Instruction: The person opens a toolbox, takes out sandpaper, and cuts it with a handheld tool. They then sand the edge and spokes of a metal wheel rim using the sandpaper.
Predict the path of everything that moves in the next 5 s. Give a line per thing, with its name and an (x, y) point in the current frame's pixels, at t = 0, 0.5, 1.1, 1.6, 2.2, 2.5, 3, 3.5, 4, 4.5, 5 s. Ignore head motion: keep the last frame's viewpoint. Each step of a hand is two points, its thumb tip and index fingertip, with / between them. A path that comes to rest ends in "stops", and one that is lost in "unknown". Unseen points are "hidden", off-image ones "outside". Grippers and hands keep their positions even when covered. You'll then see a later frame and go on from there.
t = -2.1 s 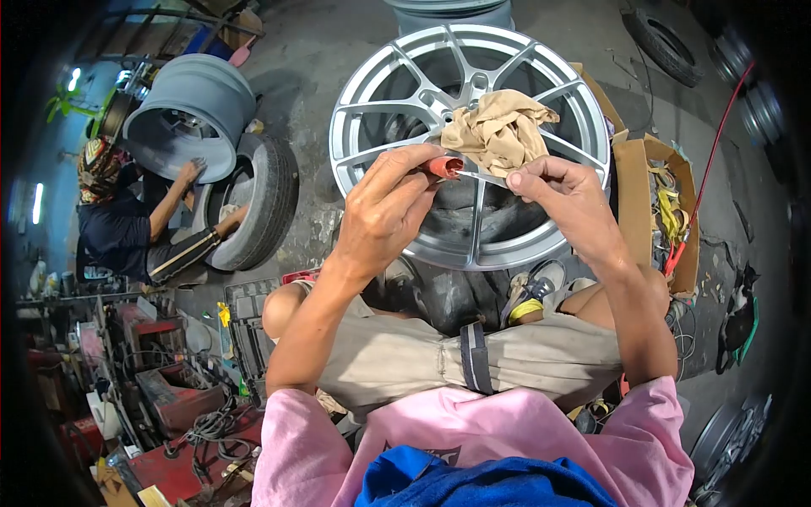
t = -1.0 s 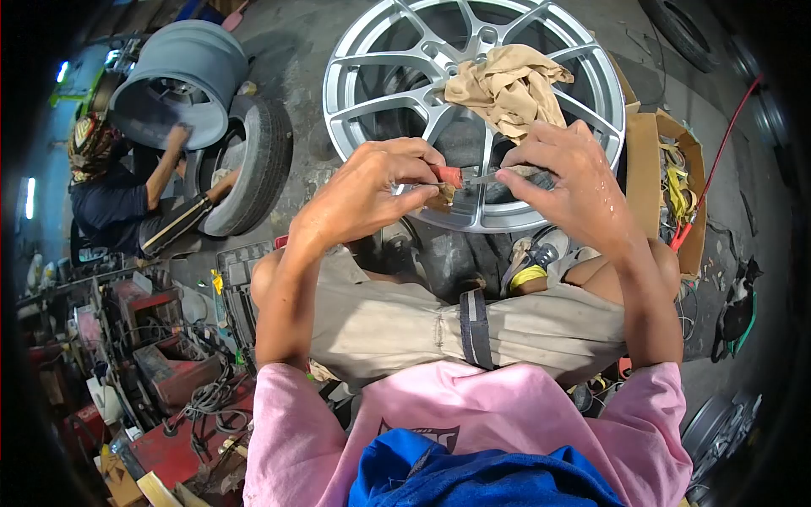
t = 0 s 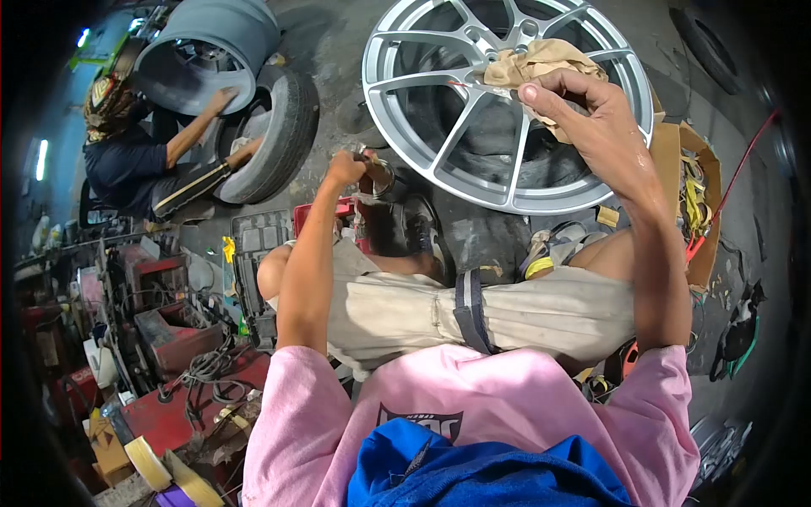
small red tube: (367, 157) (372, 179) stops
yellow sandpaper piece: (378, 175) (349, 165) (442, 129) (457, 129) (460, 125) (461, 130) (458, 128) (457, 121) (459, 122) (451, 119) (465, 93)
thin metal blade tool: (498, 91) (549, 76) (492, 110) (508, 120) (524, 120) (516, 125) (519, 121) (517, 118) (516, 112) (511, 110) (535, 109)
left hand: (367, 163)/(359, 166) (342, 154)/(334, 152) (439, 105)/(443, 112) (462, 103)/(471, 112) (461, 106)/(467, 110) (464, 107)/(469, 113) (460, 106)/(465, 111) (473, 82)/(474, 101) (472, 83)/(476, 98) (465, 83)/(473, 95) (458, 81)/(459, 86)
right hand: (527, 95)/(528, 101) (568, 91)/(560, 90) (526, 128)/(506, 106) (541, 138)/(522, 110) (560, 140)/(542, 115) (549, 144)/(529, 117) (552, 142)/(532, 116) (548, 139)/(529, 110) (545, 136)/(528, 105) (551, 140)/(522, 114) (559, 124)/(552, 96)

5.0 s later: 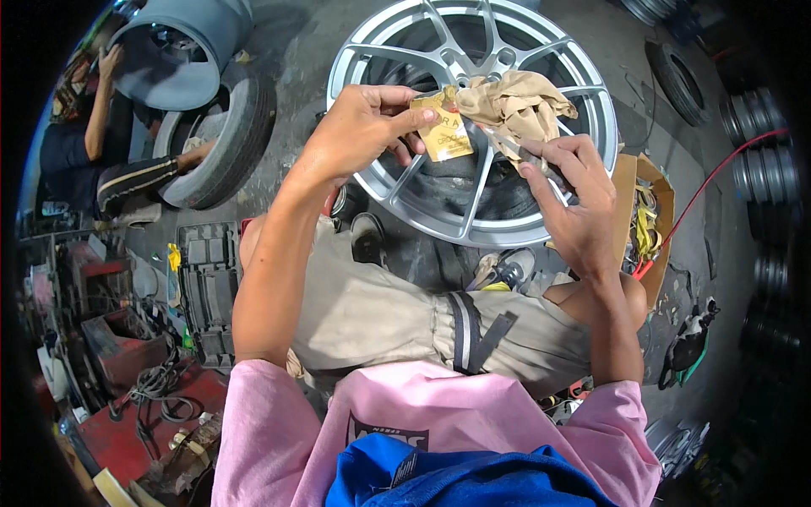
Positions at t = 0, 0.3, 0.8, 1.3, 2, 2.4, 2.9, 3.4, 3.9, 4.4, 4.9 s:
yellow sandpaper piece: (442, 127) (448, 106) (455, 106) (456, 108) (450, 120) (450, 121) (452, 119) (446, 120) (445, 120) (452, 87) (462, 89)
thin metal blade tool: (513, 153) (513, 162) (502, 149) (497, 148) (510, 140) (488, 160) (480, 165) (506, 149) (505, 150) (507, 145) (493, 152)
left hand: (438, 115)/(436, 118) (444, 104)/(439, 103) (455, 106)/(450, 91) (454, 106)/(451, 90) (443, 109)/(445, 117) (443, 111)/(444, 115) (442, 109)/(445, 115) (437, 112)/(441, 115) (438, 108)/(445, 112) (447, 87)/(443, 75) (456, 91)/(456, 77)
right hand: (535, 170)/(533, 144) (529, 182)/(524, 157) (525, 174)/(518, 148) (524, 174)/(513, 151) (538, 165)/(532, 144) (518, 180)/(508, 158) (507, 183)/(497, 164) (531, 167)/(523, 147) (529, 171)/(522, 147) (526, 160)/(517, 142) (513, 168)/(501, 151)

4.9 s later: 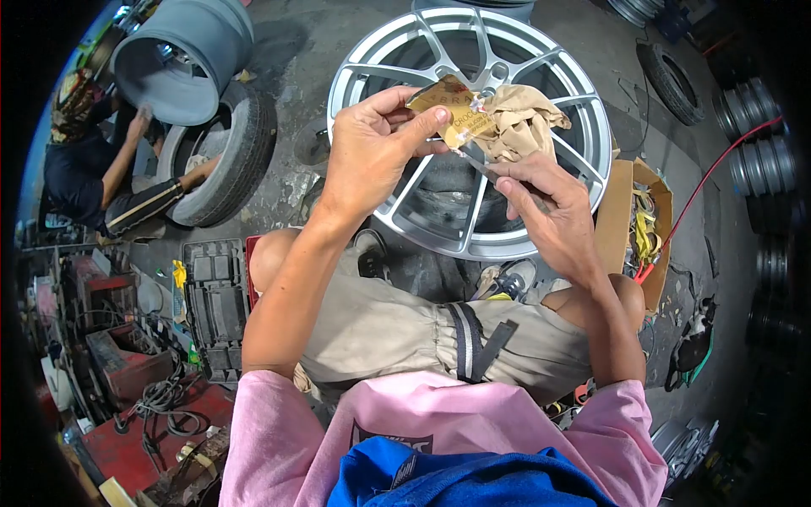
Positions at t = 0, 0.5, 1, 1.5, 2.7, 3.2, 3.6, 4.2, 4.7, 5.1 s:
yellow sandpaper piece: (454, 110) (454, 102) (474, 105) (447, 97) (456, 87) (467, 97) (472, 102) (474, 104) (475, 105) (485, 104)
thin metal blade tool: (487, 170) (501, 154) (505, 159) (508, 156) (515, 144) (515, 141) (512, 140) (515, 144) (518, 143) (520, 149)
left hand: (448, 113)/(448, 99) (448, 105)/(450, 94) (467, 111)/(468, 96) (440, 96)/(440, 83) (453, 91)/(451, 80) (463, 95)/(459, 78) (468, 102)/(464, 84) unknown
right hand: (506, 184)/(494, 168) (511, 175)/(508, 148) (523, 173)/(510, 159) (526, 173)/(518, 158) (533, 166)/(527, 140) (536, 164)/(529, 139) (539, 166)/(532, 141) stops

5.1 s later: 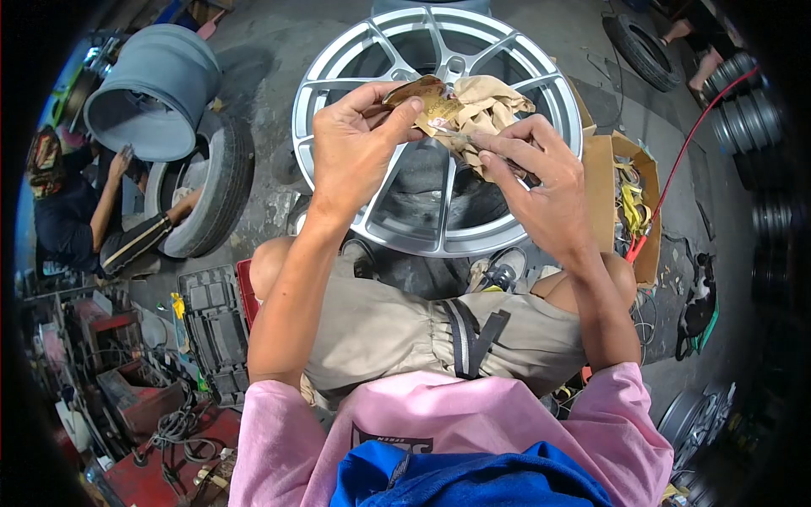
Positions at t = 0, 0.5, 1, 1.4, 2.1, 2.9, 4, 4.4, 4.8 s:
yellow sandpaper piece: (430, 103) (422, 102) (412, 101) (419, 102) (396, 82) (418, 109) (399, 90) (413, 97) (415, 97)
left hand: (421, 102)/(419, 87) (411, 101)/(411, 86) (403, 99)/(403, 83) (412, 102)/(411, 85) (387, 87)/(390, 77) (409, 109)/(411, 90) (391, 90)/(394, 78) (406, 97)/(403, 79) (408, 99)/(405, 80)

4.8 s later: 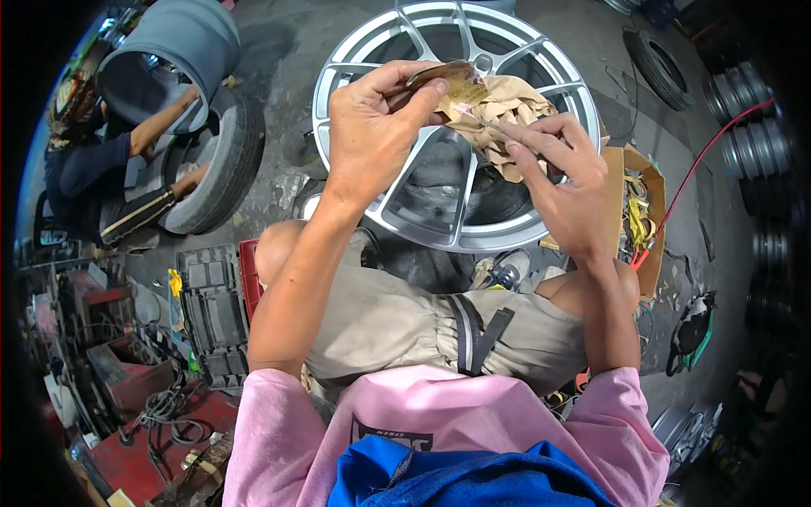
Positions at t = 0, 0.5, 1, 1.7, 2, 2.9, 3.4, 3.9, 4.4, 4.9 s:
yellow sandpaper piece: (455, 86) (461, 91) (447, 75) (437, 80) (438, 79) (326, 61) (356, 52) (336, 54) stops
thin metal blade tool: (499, 129) (488, 152) (500, 121) (493, 130) (488, 140) (475, 275) stops
left hand: (449, 87)/(446, 68) (455, 91)/(453, 74) (438, 81)/(445, 72) (435, 82)/(432, 69) (431, 81)/(430, 67) (321, 56)/(316, 44) (346, 58)/(341, 50) (334, 58)/(329, 49) stops
right hand: (521, 149)/(511, 125) (509, 158)/(496, 148) (514, 145)/(513, 117) (514, 147)/(507, 125) (511, 155)/(503, 138) (486, 297)/(489, 279) (486, 297)/(490, 279) (481, 288)/(485, 271) stops

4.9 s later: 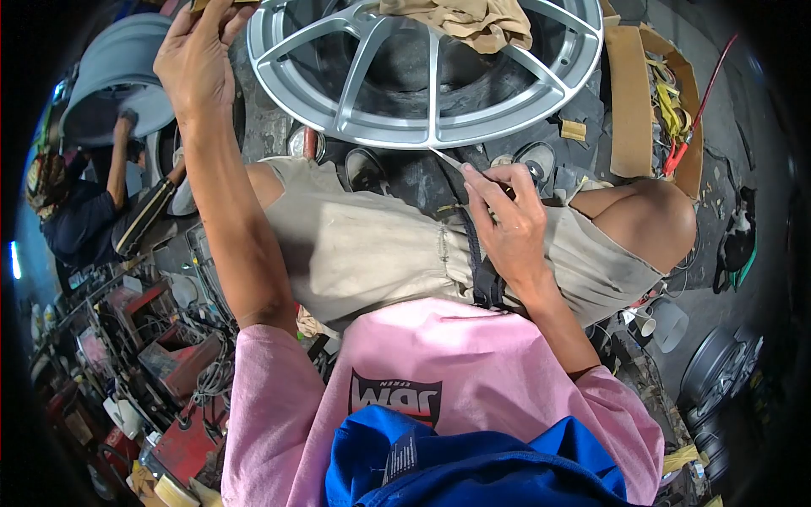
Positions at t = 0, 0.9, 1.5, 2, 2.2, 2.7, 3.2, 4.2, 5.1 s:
thin metal blade tool: (457, 165) (460, 171) (455, 165) (454, 166) (453, 168) (455, 167) (451, 176) (456, 182) (452, 175)
left hand: (215, 3)/outside outside (207, 5)/outside outside outside outside (213, 2)/outside (211, 5)/outside outside

